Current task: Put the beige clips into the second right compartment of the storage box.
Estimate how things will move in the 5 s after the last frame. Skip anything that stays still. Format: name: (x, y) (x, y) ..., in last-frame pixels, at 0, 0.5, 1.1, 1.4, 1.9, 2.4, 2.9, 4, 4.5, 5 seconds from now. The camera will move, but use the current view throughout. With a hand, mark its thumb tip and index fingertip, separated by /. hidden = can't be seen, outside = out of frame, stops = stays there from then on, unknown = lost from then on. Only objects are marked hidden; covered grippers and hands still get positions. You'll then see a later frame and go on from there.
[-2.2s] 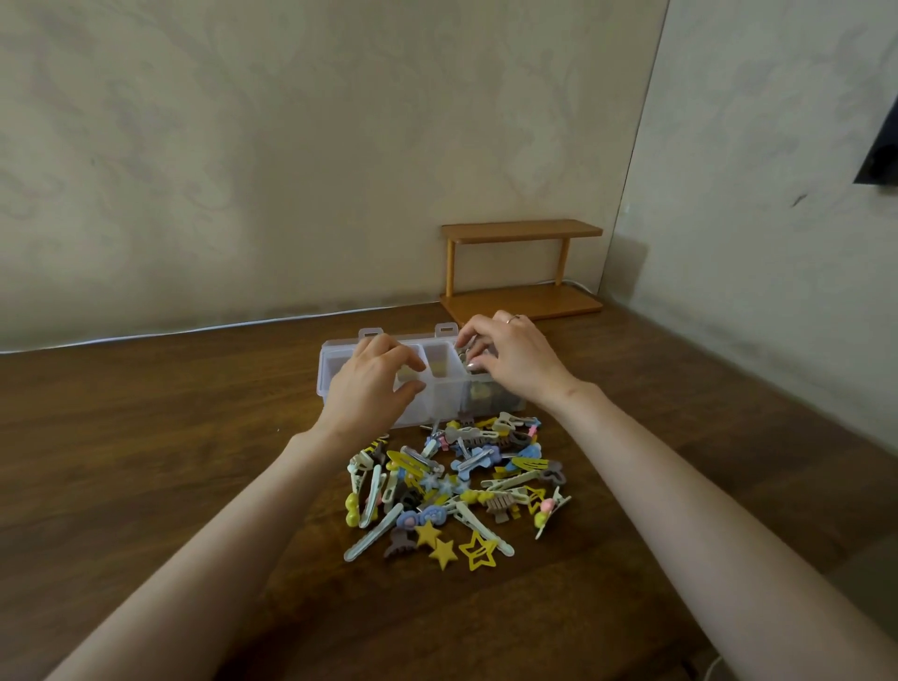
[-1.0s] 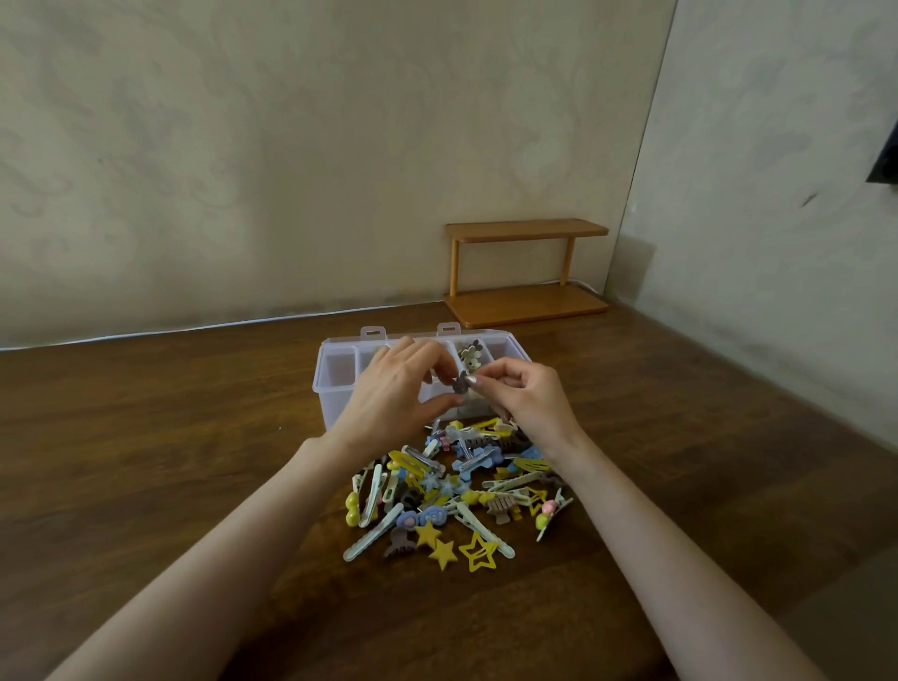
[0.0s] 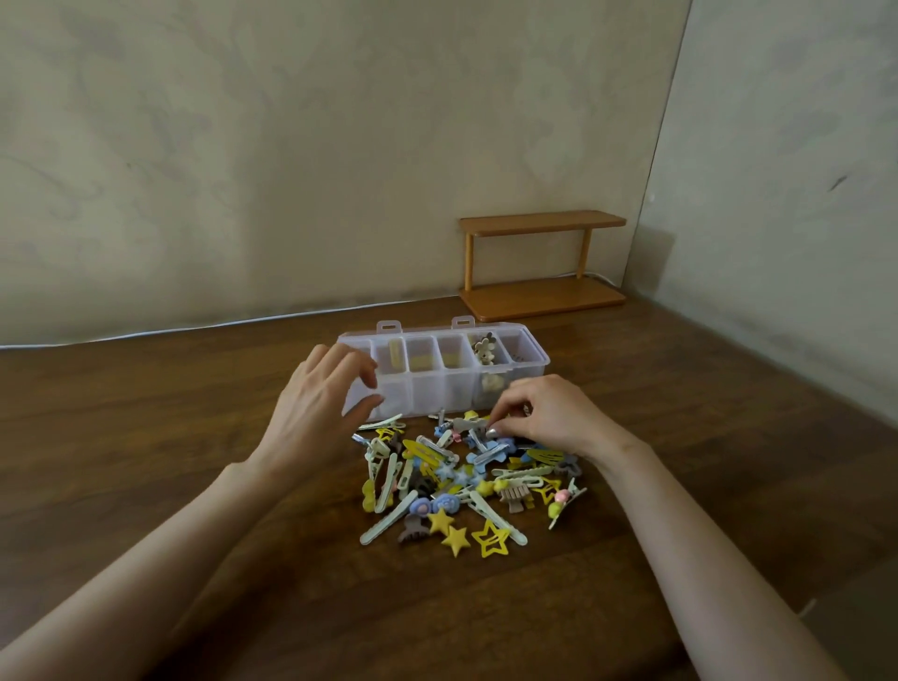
small gray-beige claw clip: (480, 427) (485, 381) (466, 341) hidden hidden hidden hidden hidden hidden hidden
small dark brown claw clip: (394, 444) (395, 439) (395, 434) (397, 419) (401, 418) (452, 337) hidden hidden hidden hidden
dark brown claw clip: hidden (533, 431) (533, 431) (533, 431) (533, 431) (533, 397) (515, 393) (451, 360) hidden hidden
small brown claw clip: hidden hidden hidden hidden hidden hidden hidden (525, 429) (509, 396) (498, 397)
left hand: (375, 399)/(369, 384) (398, 450)/(397, 423) (393, 435)/(393, 421) (392, 422)/(393, 407) (387, 414)/(394, 409) (447, 329)/(442, 321) (512, 410)/(507, 380) (446, 332)/(439, 310) (516, 428)/(507, 393) (499, 408)/(489, 392)
right hand: (486, 429)/(485, 428) (488, 386)/(489, 386) (462, 337)/(470, 331) (524, 370)/(524, 363) (523, 434)/(515, 417) (533, 402)/(519, 395) (524, 397)/(527, 368) (514, 416)/(509, 410) (519, 402)/(517, 394) (529, 382)/(526, 386)

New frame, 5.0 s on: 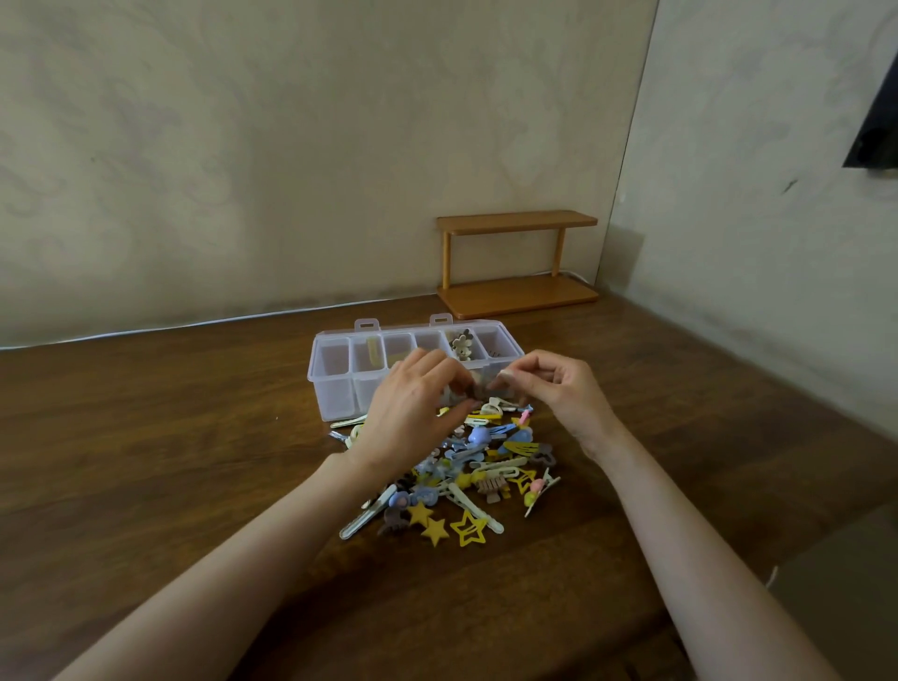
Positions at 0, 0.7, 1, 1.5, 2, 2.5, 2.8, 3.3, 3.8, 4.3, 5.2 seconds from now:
small brown claw clip: (474, 392) (430, 350) hidden hidden hidden hidden hidden hidden hidden hidden hidden
rounded taupe claw clip: (544, 455) (544, 455) (544, 455) (541, 454) (445, 388) (429, 352) hidden hidden hidden hidden hidden
beige toothed claw clip: (491, 486) (491, 486) (491, 486) (491, 486) (491, 486) (491, 486) (490, 471) (477, 414) (438, 326) hidden hidden
black openwork claw clip: (404, 481) (404, 481) (404, 481) (404, 481) (404, 481) (404, 481) (404, 481) (404, 481) (404, 481) (388, 457) (393, 444)
left hand: (475, 402)/(465, 387) (431, 330)/(420, 318) (480, 377)/(475, 367) (546, 456)/(548, 431) (452, 391)/(451, 375) (425, 331)/(418, 314) (385, 360)/(389, 350) (407, 466)/(402, 450) (404, 463)/(406, 462) (392, 444)/(394, 432) (379, 445)/(383, 422)
right hand: (504, 376)/(501, 381) (526, 367)/(522, 373) (526, 370)/(521, 374) (537, 366)/(537, 375) (487, 422)/(486, 417) (481, 498)/(473, 465) (473, 480)/(477, 459) (467, 424)/(471, 415) (428, 319)/(446, 315) (461, 405)/(460, 405) (389, 528)/(392, 501)

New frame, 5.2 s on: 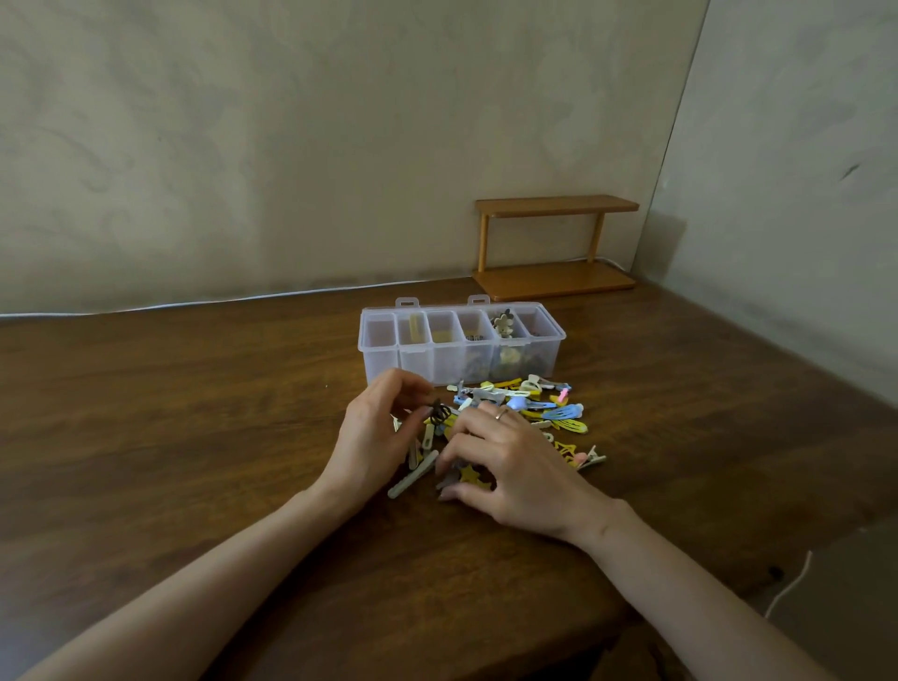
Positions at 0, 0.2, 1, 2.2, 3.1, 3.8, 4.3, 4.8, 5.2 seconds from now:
black openwork claw clip: (439, 413) (441, 400) (470, 332) hidden hidden hidden hidden hidden hidden
mauve-gray claw clip: (449, 482) (469, 433) hidden hidden hidden hidden hidden hidden hidden
small beige hair clip: hidden hidden hidden (541, 382) (537, 392) (497, 308) hidden hidden hidden
cream claw clip: hidden hidden hidden hidden hidden (484, 376) (467, 383) (478, 313) (481, 353)
left hand: (426, 413)/(431, 391) (428, 400)/(432, 379) (435, 330)/(440, 319) (431, 394)/(436, 385) (430, 396)/(438, 387) (372, 369)/(381, 360) (372, 368)/(380, 364) (418, 393)/(398, 381) (414, 398)/(405, 388)
right hand: (436, 488)/(439, 464) (459, 433)/(464, 423) (516, 396)/(510, 382) (571, 368)/(557, 359) (538, 386)/(537, 382) (491, 304)/(486, 302) (455, 382)/(471, 375) (479, 320)/(490, 320) (535, 339)/(532, 341)

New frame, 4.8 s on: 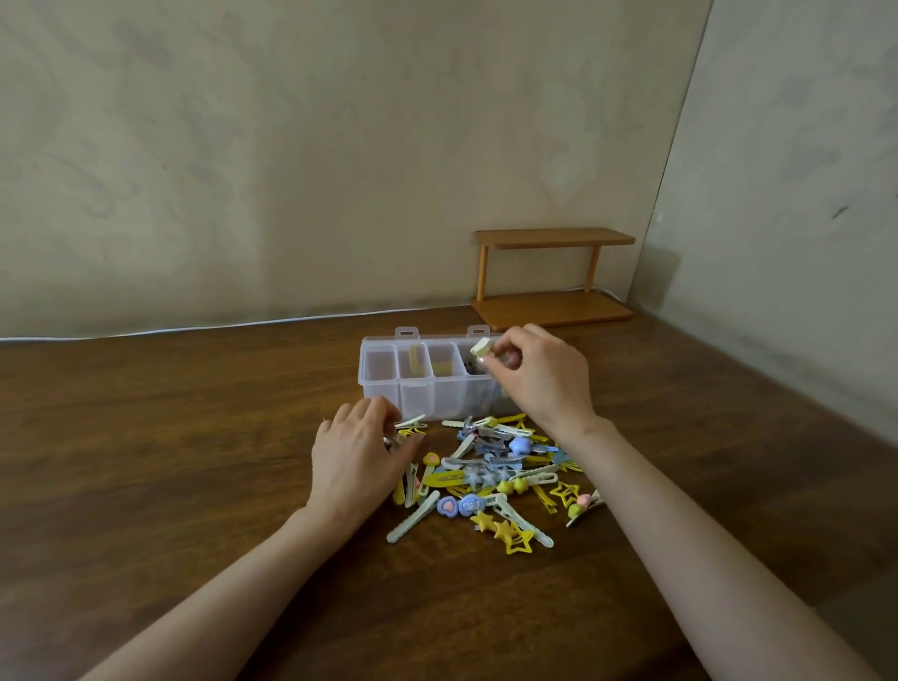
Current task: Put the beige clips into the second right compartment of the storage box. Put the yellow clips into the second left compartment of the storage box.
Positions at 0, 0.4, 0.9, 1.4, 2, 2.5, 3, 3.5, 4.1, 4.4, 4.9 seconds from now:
cream claw clip: (481, 348) (486, 391) stops
cream openwork claw clip: (394, 441) (399, 440) (437, 394) (480, 365) stops
cream clip with yellow-orange ornament: (428, 468) (428, 468) (428, 468) (428, 468) (428, 468) (428, 468) (423, 475) (435, 367) (451, 385) (451, 385) hidden
left hand: (419, 429)/(398, 416) (414, 434)/(405, 423) (431, 398)/(431, 390) (452, 336)/(448, 329) (375, 400)/(370, 375) (403, 407)/(400, 388) (424, 454)/(438, 451) (421, 356)/(423, 350) (433, 353)/(436, 340) (440, 385)/(447, 374) (483, 427)/(485, 406)
right hand: (482, 355)/(493, 355) (538, 375)/(534, 377) (542, 410)/(537, 412) (540, 409)/(536, 412) (539, 414)/(535, 418) (537, 415)/(532, 419) (537, 415)/(532, 417) (534, 415)/(532, 416) (534, 416)/(524, 404) (511, 421)/(519, 418) (525, 423)/(535, 424)

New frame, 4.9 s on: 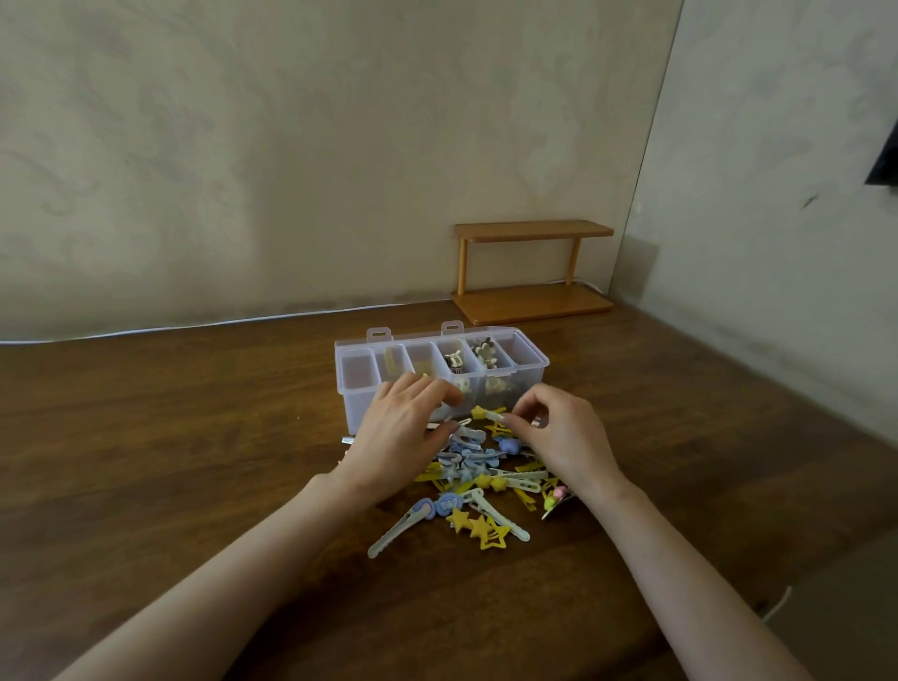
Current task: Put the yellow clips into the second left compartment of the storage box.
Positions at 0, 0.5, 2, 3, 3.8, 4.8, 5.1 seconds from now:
cream clip with yellow flower: (488, 414) (451, 388) hidden hidden hidden hidden hidden
long cream alligator clip: hidden hidden (464, 386) (421, 344) (424, 362) (428, 379) hidden
left hand: (458, 421)/(460, 400) (435, 384)/(438, 376) (456, 398)/(452, 377) (409, 312)/(413, 314) (404, 341)/(422, 334) (422, 338)/(432, 331) (424, 385)/(435, 375)
right hand: (501, 417)/(512, 417) (496, 409)/(498, 404) (507, 403)/(484, 378) (536, 396)/(512, 394) (546, 413)/(540, 408) (541, 412)/(530, 406) (492, 430)/(487, 419)

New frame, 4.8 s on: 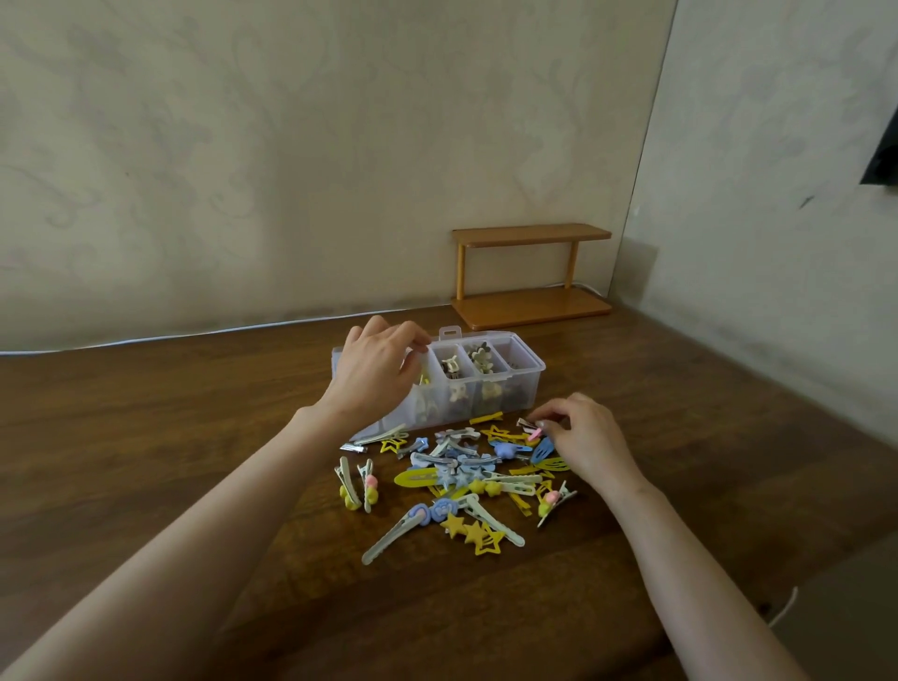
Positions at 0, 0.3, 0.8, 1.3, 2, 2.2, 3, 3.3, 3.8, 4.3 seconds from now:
cream clip with yellow beads: (498, 487) (498, 487) (498, 485) (484, 455) (425, 363) (412, 340) hidden hidden hidden hidden
cream alligator clip: hidden hidden hidden (491, 472) (492, 474) (494, 469) (491, 402) (485, 397) (418, 360) (427, 389)
left hand: (417, 344)/(428, 336) (419, 390)/(430, 380) (457, 469)/(448, 447) (476, 461)/(480, 438) (417, 359)/(425, 342) (409, 330)/(405, 317) (487, 408)/(483, 390) (474, 391)/(474, 381) (421, 330)/(413, 328) (411, 345)/(409, 341)
right hand: (538, 416)/(527, 410) (488, 434)/(483, 424) (500, 493)/(505, 469) (487, 458)/(488, 452) (479, 482)/(487, 461) (476, 473)/(485, 461) (498, 423)/(492, 400) (499, 418)/(495, 402) (509, 407)/(499, 402) (502, 414)/(494, 407)

